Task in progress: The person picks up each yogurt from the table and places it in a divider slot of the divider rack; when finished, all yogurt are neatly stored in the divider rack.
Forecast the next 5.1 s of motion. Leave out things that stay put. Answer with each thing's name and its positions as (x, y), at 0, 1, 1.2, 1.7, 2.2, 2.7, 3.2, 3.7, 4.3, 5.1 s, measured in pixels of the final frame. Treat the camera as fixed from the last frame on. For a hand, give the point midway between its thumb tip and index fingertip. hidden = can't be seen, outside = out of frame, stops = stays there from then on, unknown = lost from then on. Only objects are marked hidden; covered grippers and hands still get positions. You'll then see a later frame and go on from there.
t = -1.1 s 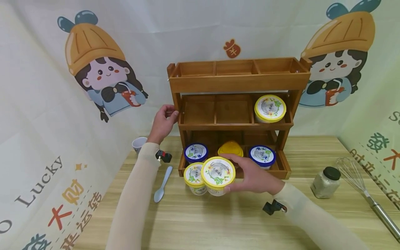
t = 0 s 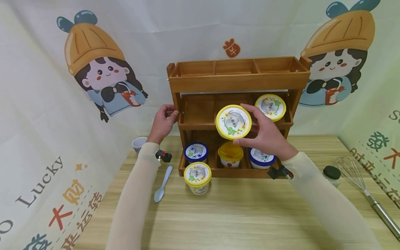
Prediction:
yogurt cup with round yellow lid: (234, 123) (232, 109) stops
right hand: (229, 123) (228, 111) (228, 110) (229, 111) (230, 114) (230, 128) (217, 144) (203, 160) (196, 168) (194, 172)

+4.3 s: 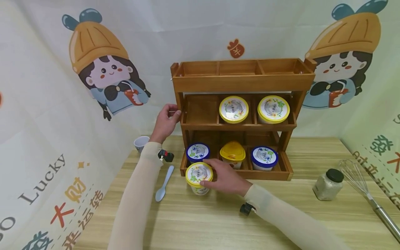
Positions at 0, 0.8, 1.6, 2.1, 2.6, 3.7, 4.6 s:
yogurt cup with round yellow lid: (199, 178) (199, 178) (199, 173) (199, 162) (201, 139) (198, 113) (196, 110)
right hand: (198, 168) (196, 172) (196, 167) (196, 158) (199, 138) (196, 114) (196, 111)

